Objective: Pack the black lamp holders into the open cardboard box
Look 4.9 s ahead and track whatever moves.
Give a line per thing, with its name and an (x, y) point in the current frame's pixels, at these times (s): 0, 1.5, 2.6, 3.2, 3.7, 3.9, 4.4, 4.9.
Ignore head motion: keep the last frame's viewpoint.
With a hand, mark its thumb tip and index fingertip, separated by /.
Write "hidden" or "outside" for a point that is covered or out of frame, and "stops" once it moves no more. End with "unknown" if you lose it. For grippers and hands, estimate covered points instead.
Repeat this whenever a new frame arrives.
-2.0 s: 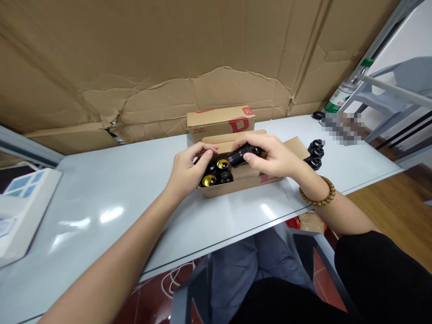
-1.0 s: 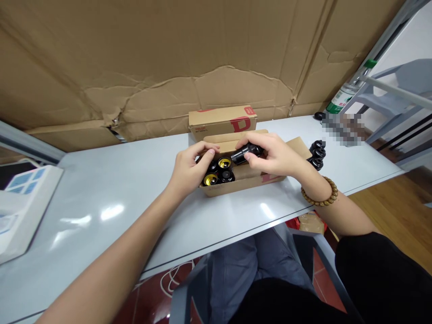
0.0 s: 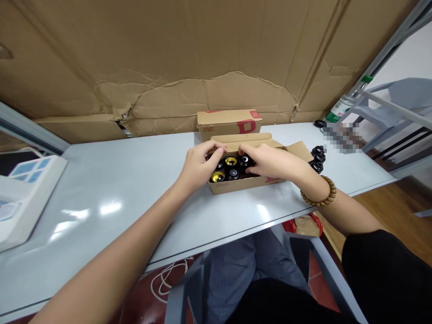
black lamp holder with red switch: (317, 150) (317, 150) (262, 141) (261, 140) (256, 145) (260, 148) stops
right hand: (250, 169)/(243, 159) (313, 151)/(310, 145) (255, 151)/(249, 138) (258, 149)/(249, 135) (254, 156)/(246, 140) (257, 155)/(247, 145) (256, 156)/(250, 140) (257, 155)/(247, 143)

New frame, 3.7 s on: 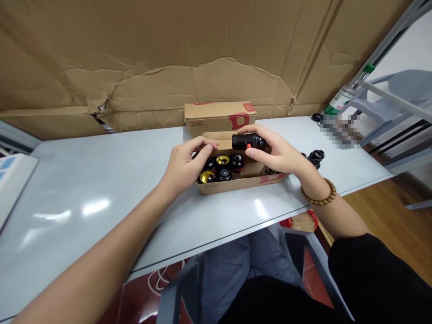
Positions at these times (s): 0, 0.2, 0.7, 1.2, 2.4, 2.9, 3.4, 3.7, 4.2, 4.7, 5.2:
black lamp holder with red switch: (248, 141) (252, 145) (253, 141) (252, 144) (252, 156) (250, 164) (241, 173) (243, 172) (240, 174) stops
right hand: (246, 154)/(237, 136) (249, 152)/(238, 141) (248, 153)/(242, 135) (249, 153)/(238, 139) (258, 167)/(242, 152) (252, 174)/(249, 164) (249, 173)/(246, 175) (244, 173)/(251, 177) (247, 168)/(245, 174) (282, 142)/(273, 148) (313, 157)/(305, 154)

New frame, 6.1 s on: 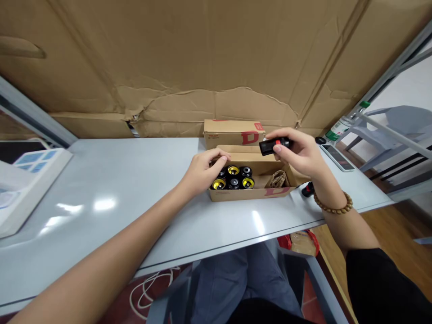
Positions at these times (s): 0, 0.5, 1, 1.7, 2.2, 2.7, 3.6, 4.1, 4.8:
black lamp holder with red switch: (275, 145) (265, 154) (269, 157) (265, 155) (268, 157) (268, 152) (268, 153) (266, 157) (265, 159)
right hand: (273, 149)/(268, 139) (262, 162)/(257, 147) (268, 159)/(258, 155) (264, 162)/(256, 151) (267, 161)/(259, 158) (265, 159)/(259, 147) (264, 160)/(258, 150) (265, 162)/(256, 154) (264, 167)/(255, 158)

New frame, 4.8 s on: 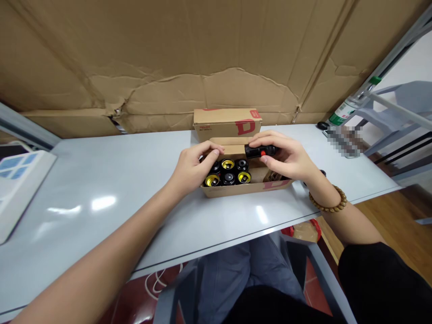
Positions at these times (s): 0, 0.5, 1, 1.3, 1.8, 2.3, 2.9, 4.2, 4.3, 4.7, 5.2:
black lamp holder with red switch: (261, 150) (261, 152) (265, 154) (268, 153) (264, 156) (257, 163) stops
black lamp holder with red switch: hidden hidden hidden hidden hidden hidden hidden (281, 137) (275, 138) stops
right hand: (261, 159)/(250, 150) (261, 157)/(253, 153) (264, 164)/(256, 142) (266, 161)/(255, 146) (263, 167)/(252, 152) (258, 170)/(252, 162) (266, 164)/(259, 155) (287, 134)/(276, 138) (271, 152)/(267, 140) (270, 131)/(261, 137) (261, 151)/(259, 137)

